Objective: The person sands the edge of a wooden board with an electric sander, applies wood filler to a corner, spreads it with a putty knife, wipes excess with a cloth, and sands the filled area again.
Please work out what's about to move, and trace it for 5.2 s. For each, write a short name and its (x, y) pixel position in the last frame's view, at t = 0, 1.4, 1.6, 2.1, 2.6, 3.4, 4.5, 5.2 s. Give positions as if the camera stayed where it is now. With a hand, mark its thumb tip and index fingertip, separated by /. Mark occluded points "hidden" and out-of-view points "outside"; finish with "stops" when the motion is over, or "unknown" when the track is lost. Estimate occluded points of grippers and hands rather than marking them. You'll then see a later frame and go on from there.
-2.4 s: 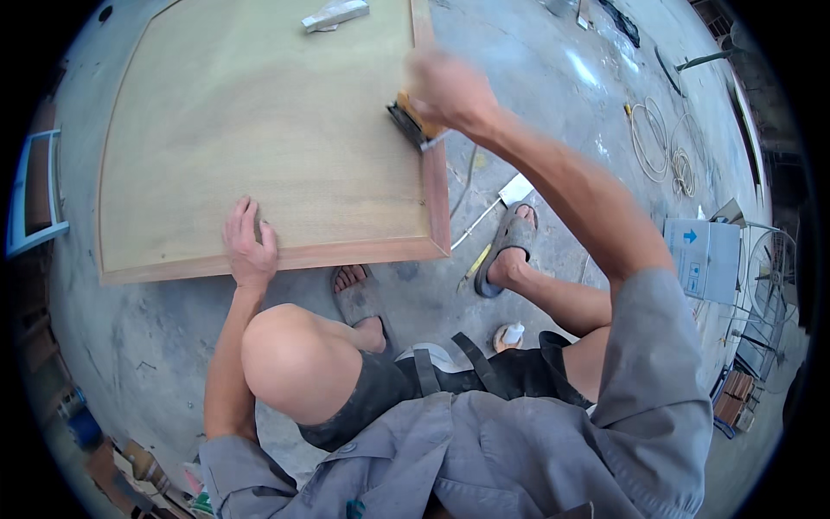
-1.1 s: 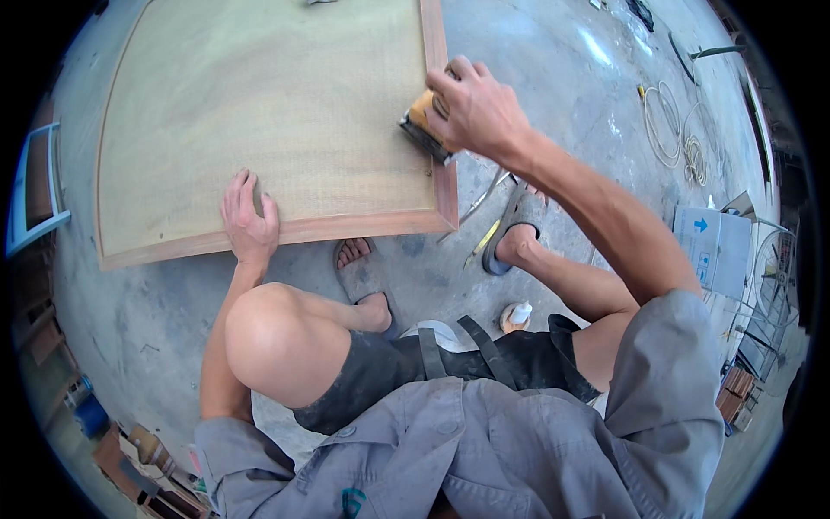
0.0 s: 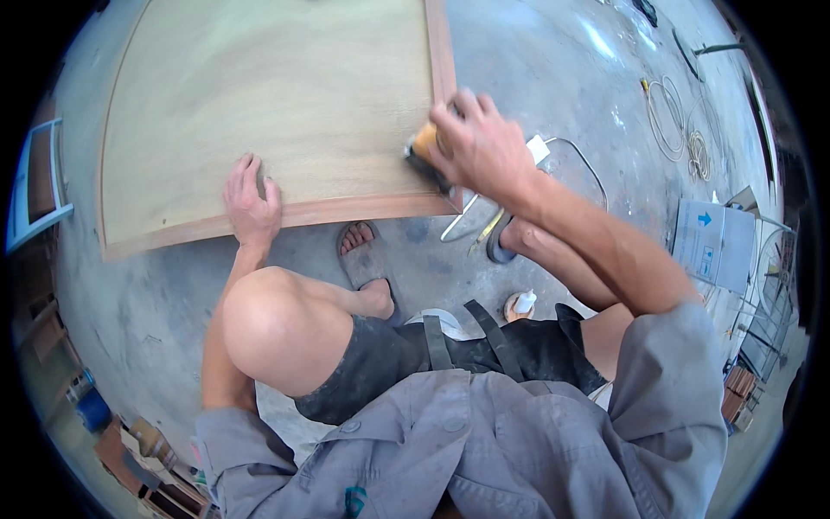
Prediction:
yellow electric palm sander: (433, 153) (380, 222) (297, 211) (327, 228) (478, 203) outside (486, 234) (530, 227)
large framed wooden board: (270, 78) (270, 78) (270, 78) (270, 78) (270, 78) (270, 78) (245, 41) (239, 71)
left hand: (266, 180)/(256, 159) (259, 206)/(250, 201) (209, 226)/(207, 217) (234, 250)/(218, 234) (298, 162)/(280, 133) (331, 150)/(323, 106) (394, 181)/(386, 179) (314, 229)/(309, 226)
right hand: (437, 147)/(440, 121) (396, 253)/(367, 242) (293, 264)/(267, 258) (324, 278)/(294, 268) (490, 211)/(507, 171) outside (500, 239)/(524, 218) (536, 237)/(560, 222)

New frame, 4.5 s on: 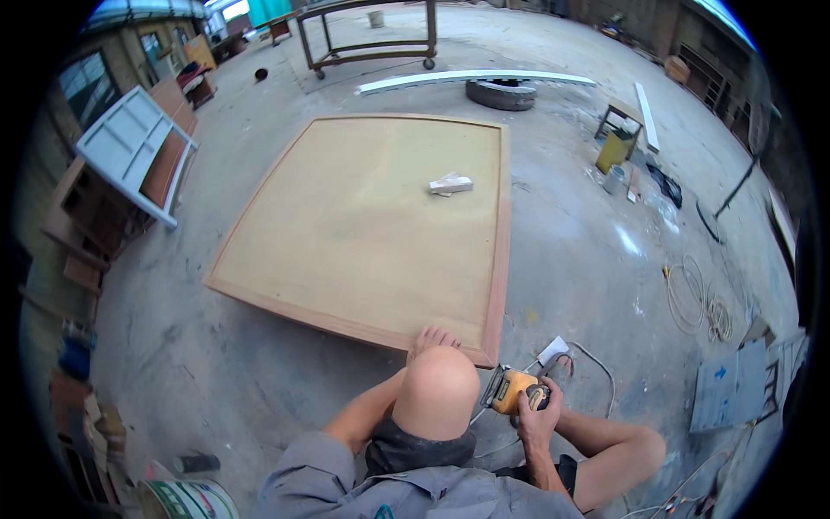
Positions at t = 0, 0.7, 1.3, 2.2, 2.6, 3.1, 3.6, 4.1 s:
yellow electric palm sander: (516, 392) (552, 391) (518, 390) (456, 346) (477, 316) (491, 290) (468, 316) (470, 300)
large framed wooden board: (383, 208) (372, 228) (372, 222) (390, 213) stops
left hand: (458, 345)/(452, 342) (390, 361)/(387, 358) (435, 326)/(431, 304) (375, 330)/(375, 311) (413, 295)/(421, 275) (412, 294)/(418, 273) (408, 296)/(418, 274) (395, 296)/(406, 275)
right hand: (526, 395)/(547, 381) (555, 397)/(575, 387) (528, 392)/(549, 379) (466, 350)/(476, 350) (490, 316)/(494, 319) (501, 291)/(507, 296) (472, 322)/(483, 322) (477, 305)/(490, 306)

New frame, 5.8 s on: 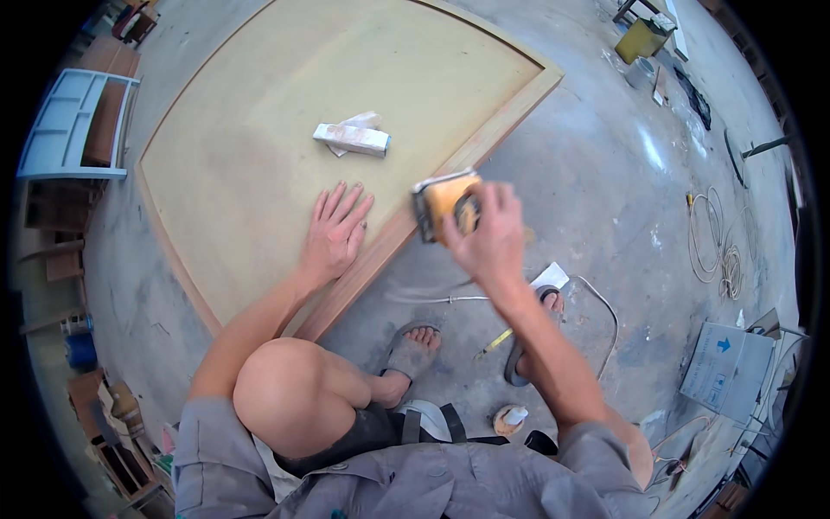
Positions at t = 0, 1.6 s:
yellow electric palm sander: (449, 205) (495, 139)
left hand: (361, 226)/(369, 197) (344, 229)/(350, 195)
right hand: (457, 214)/(475, 189) (503, 129)/(516, 106)

